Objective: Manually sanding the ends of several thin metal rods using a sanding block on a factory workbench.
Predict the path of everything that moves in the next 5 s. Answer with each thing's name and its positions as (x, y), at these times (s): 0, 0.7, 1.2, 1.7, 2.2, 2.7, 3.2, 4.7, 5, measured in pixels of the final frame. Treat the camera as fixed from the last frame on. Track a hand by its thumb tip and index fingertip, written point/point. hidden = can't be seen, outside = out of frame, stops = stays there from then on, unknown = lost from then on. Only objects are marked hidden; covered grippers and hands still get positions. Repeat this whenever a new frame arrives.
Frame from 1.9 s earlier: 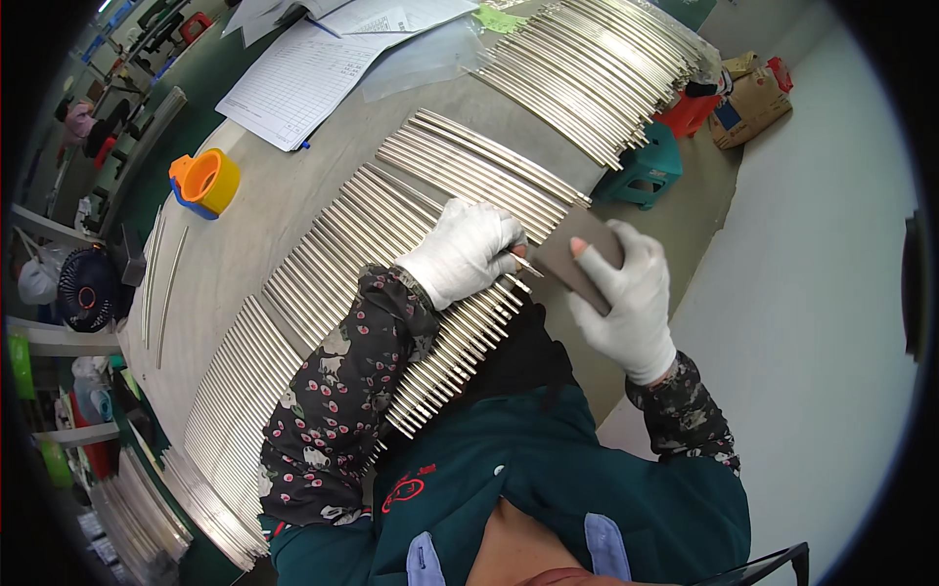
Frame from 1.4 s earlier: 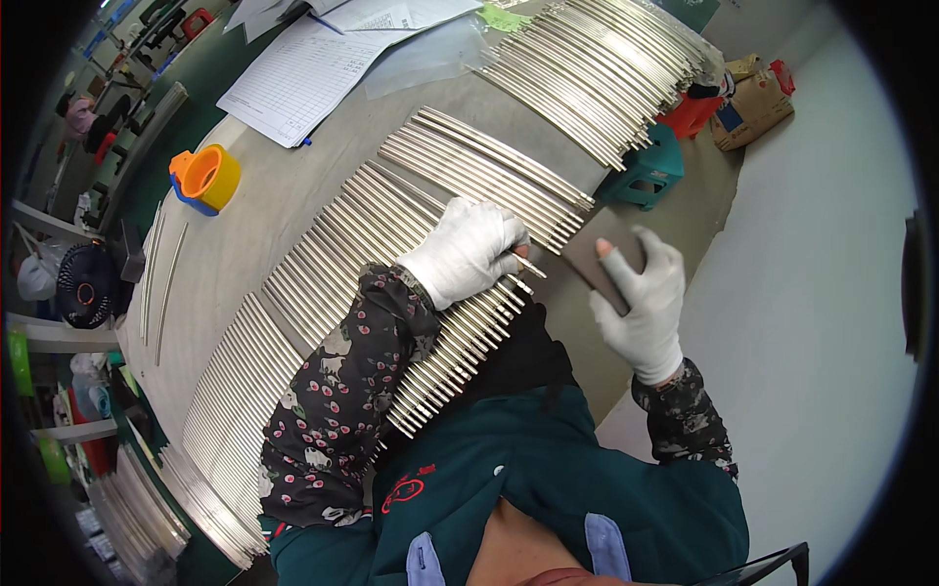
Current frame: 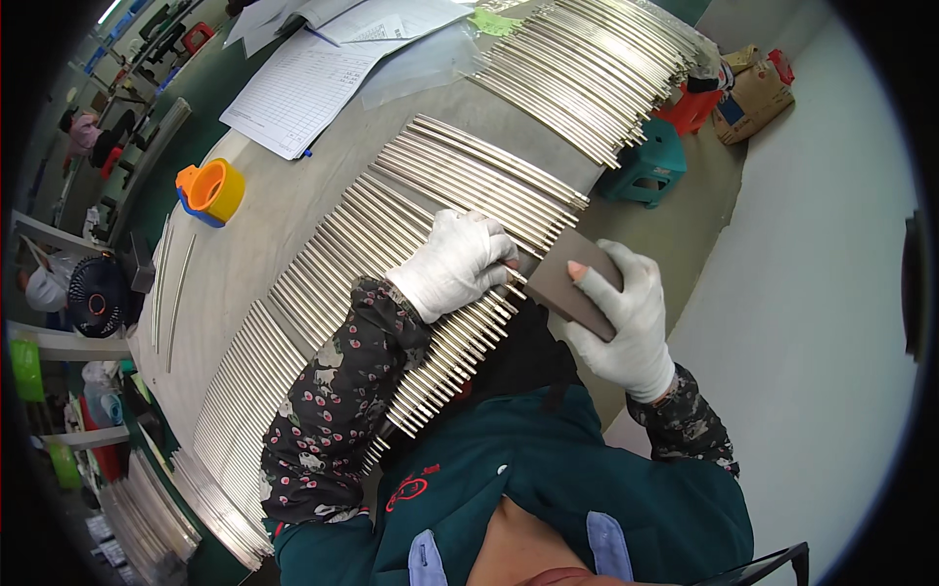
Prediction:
dark brown sanding block: (575, 284) (590, 253) (610, 260) (556, 295) (613, 246) (608, 260) (587, 272) (547, 305) (560, 297)
left hand: (505, 281)/(503, 264) (510, 275)/(506, 261) (511, 273)/(506, 261) (519, 269)/(508, 262) (516, 265)/(512, 253) (503, 293)/(494, 271) (513, 277)/(504, 266) stops
right hand: (570, 326)/(571, 273) (572, 308)/(571, 259) (593, 305)/(593, 257) (568, 322)/(561, 273) (612, 279)/(619, 229) (605, 295)/(611, 245) (579, 313)/(579, 263) (565, 323)/(560, 274) (576, 322)/(573, 272)

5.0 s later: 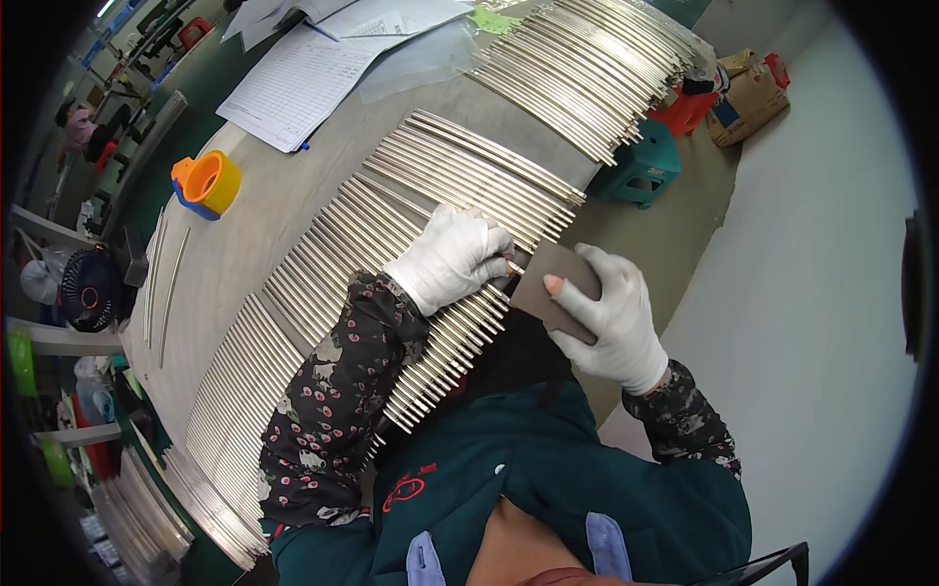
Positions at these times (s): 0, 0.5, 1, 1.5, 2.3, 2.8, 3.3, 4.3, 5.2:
dark brown sanding block: (558, 292) (616, 257) (551, 306) (563, 289) (561, 290) (608, 257) (588, 275) (551, 282) (600, 267)
thin metal rod: (431, 236) (430, 239) (438, 232) (440, 231) (440, 229) (446, 221) hidden hidden hidden
thin metal rod: hidden hidden hidden hidden hidden (426, 243) (434, 235) (434, 236) (434, 221)
left hand: (510, 272)/(499, 258) (483, 284)/(482, 259) (499, 286)/(494, 267) (496, 282)/(491, 267) (507, 282)/(499, 266) (484, 292)/(487, 265) (500, 289)/(491, 273) (489, 283)/(481, 269) (476, 301)/(471, 279)
right hand: (573, 317)/(570, 267) (607, 291)/(620, 239) (557, 342)/(552, 290) (568, 317)/(567, 270) (577, 308)/(577, 262) (598, 295)/(608, 240) (581, 317)/(586, 264) (553, 327)/(545, 281) (598, 301)/(603, 249)

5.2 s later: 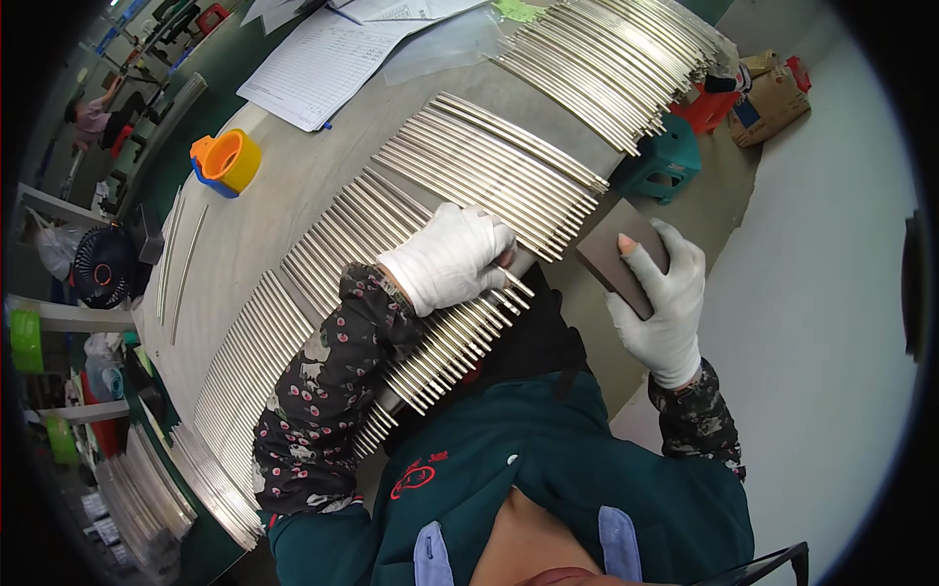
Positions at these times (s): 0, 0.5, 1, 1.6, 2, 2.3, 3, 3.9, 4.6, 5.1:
dark brown sanding block: (622, 256) (582, 279) (624, 242) (577, 263) (624, 252) (622, 258) (597, 259) (560, 295) (615, 267) (564, 293)
thin metal rod: (445, 226) (453, 220) (452, 220) (452, 219) (459, 211) (460, 211) hidden hidden hidden hidden
thin metal rod: (440, 236) (440, 236) (440, 236) (440, 236) (440, 236) (443, 242) (449, 227) (450, 229) (454, 215) hidden
left hand: (497, 285)/(493, 263) (518, 272)/(506, 255) (515, 272)/(507, 256) (515, 266)/(505, 254) (508, 272)/(509, 249) (502, 302)/(502, 281) (510, 284)/(512, 273) (511, 283)/(511, 272) (491, 303)/(489, 279) (501, 292)/(500, 273)
right hand: (618, 291)/(626, 238) (585, 306)/(585, 256) (613, 276)/(622, 225) (579, 307)/(580, 256) (617, 288)/(628, 237) (615, 295)/(626, 242) (579, 310)/(580, 264) (569, 329)/(565, 282) (608, 302)/(617, 251) (574, 313)/(577, 266)

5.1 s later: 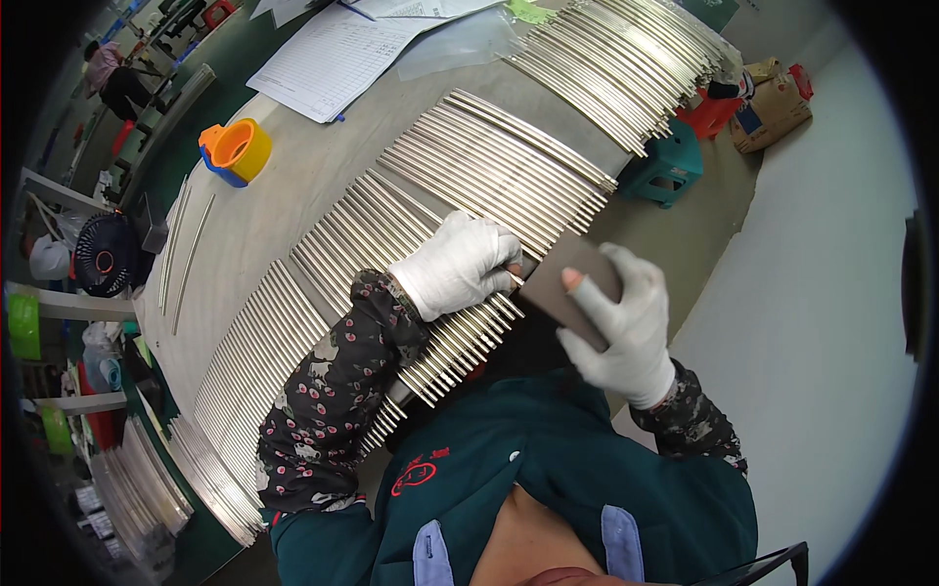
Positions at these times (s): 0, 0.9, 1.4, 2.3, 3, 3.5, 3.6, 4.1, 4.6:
dark brown sanding block: (571, 289) (611, 256) (612, 266) (564, 299) (610, 266) (627, 258) (624, 260) (531, 324) (540, 313)
thin metal rod: hidden (437, 244) (448, 236) (449, 233) (454, 232) (454, 225) (455, 225) hidden hidden
left hand: (508, 288)/(507, 269) (501, 266)/(503, 250) (501, 294)/(496, 275) (515, 273)/(496, 270) (516, 277)/(503, 266) (498, 284)/(495, 255) (480, 303)/(479, 274) (497, 289)/(491, 277) (499, 283)/(490, 273)
right hand: (580, 309)/(584, 262) (604, 294)/(613, 241) (607, 303)/(614, 249) (572, 330)/(568, 287) (594, 306)/(598, 259) (618, 293)/(629, 239) (616, 295)/(627, 242) (549, 357)/(541, 309) (558, 334)/(551, 287)

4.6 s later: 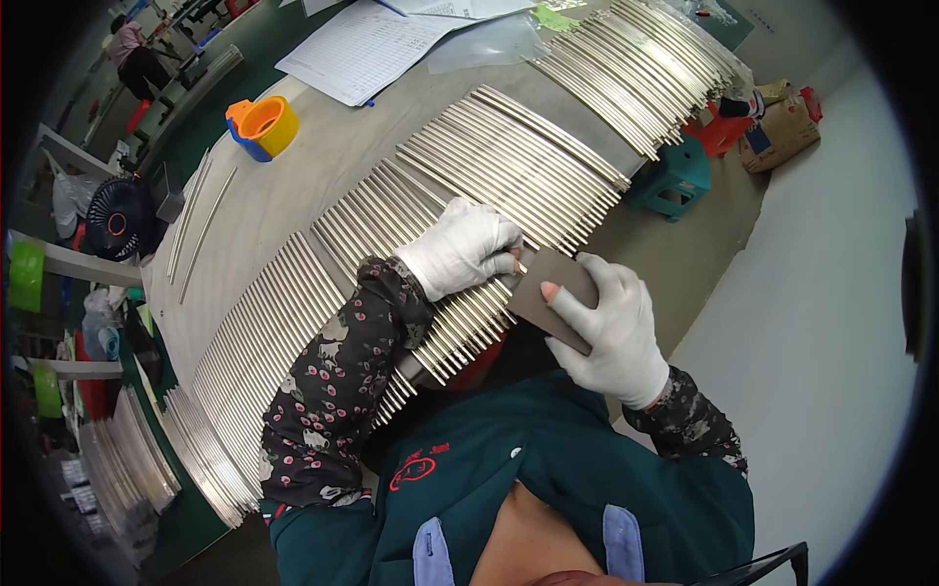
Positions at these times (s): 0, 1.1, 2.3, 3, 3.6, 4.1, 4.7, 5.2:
dark brown sanding block: (555, 299) (595, 290) (602, 279) (548, 319) (558, 312) (618, 259) (617, 266) (601, 275)
thin metal rod: hidden (455, 233) (462, 228) (465, 224) stops
left hand: (515, 272)/(506, 261) (492, 277)/(493, 213) (509, 290)/(510, 264) (517, 286)/(516, 270) (523, 276)/(514, 267) (525, 279)/(520, 265) (498, 297)/(496, 275) (487, 296)/(496, 274)
right hand: (571, 322)/(568, 273) (592, 326)/(598, 276) (599, 314)/(605, 264) (566, 337)/(563, 288) (570, 334)/(569, 285) (612, 290)/(621, 240) (609, 301)/(620, 252) (597, 313)/(606, 260)

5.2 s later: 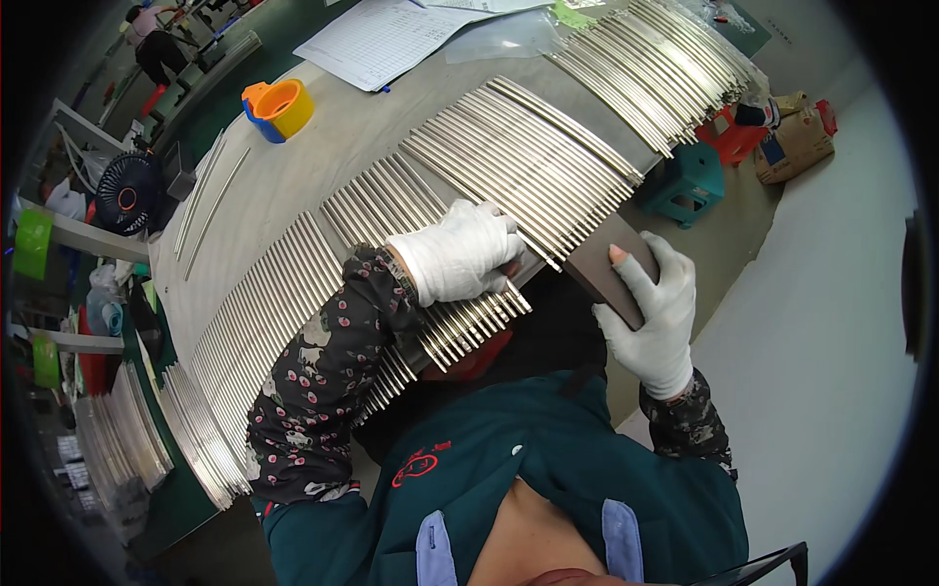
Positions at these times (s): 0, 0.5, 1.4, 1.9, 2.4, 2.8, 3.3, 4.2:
dark brown sanding block: (612, 268) (588, 275) (633, 248) (625, 260) (597, 273) (589, 284) (581, 284) (532, 328)
thin metal rod: (464, 230) (465, 220) (473, 219) (473, 210) hidden hidden hidden hidden
thin metal rod: hidden (458, 230) (458, 230) (455, 237) (467, 223) (467, 223) (468, 222) (472, 214)
left hand: (495, 285)/(505, 263) (513, 280)/(516, 263) (523, 276)/(525, 261) (492, 297)/(494, 267) (521, 273)/(510, 265) (521, 268)/(508, 264) (521, 277)/(512, 264) (480, 248)/(464, 177)
right hand: (606, 307)/(618, 252) (576, 323)/(580, 271) (624, 283)/(636, 231) (620, 295)/(630, 243) (587, 320)/(590, 269) (591, 310)/(594, 263) (585, 320)/(583, 271) (558, 339)/(545, 291)

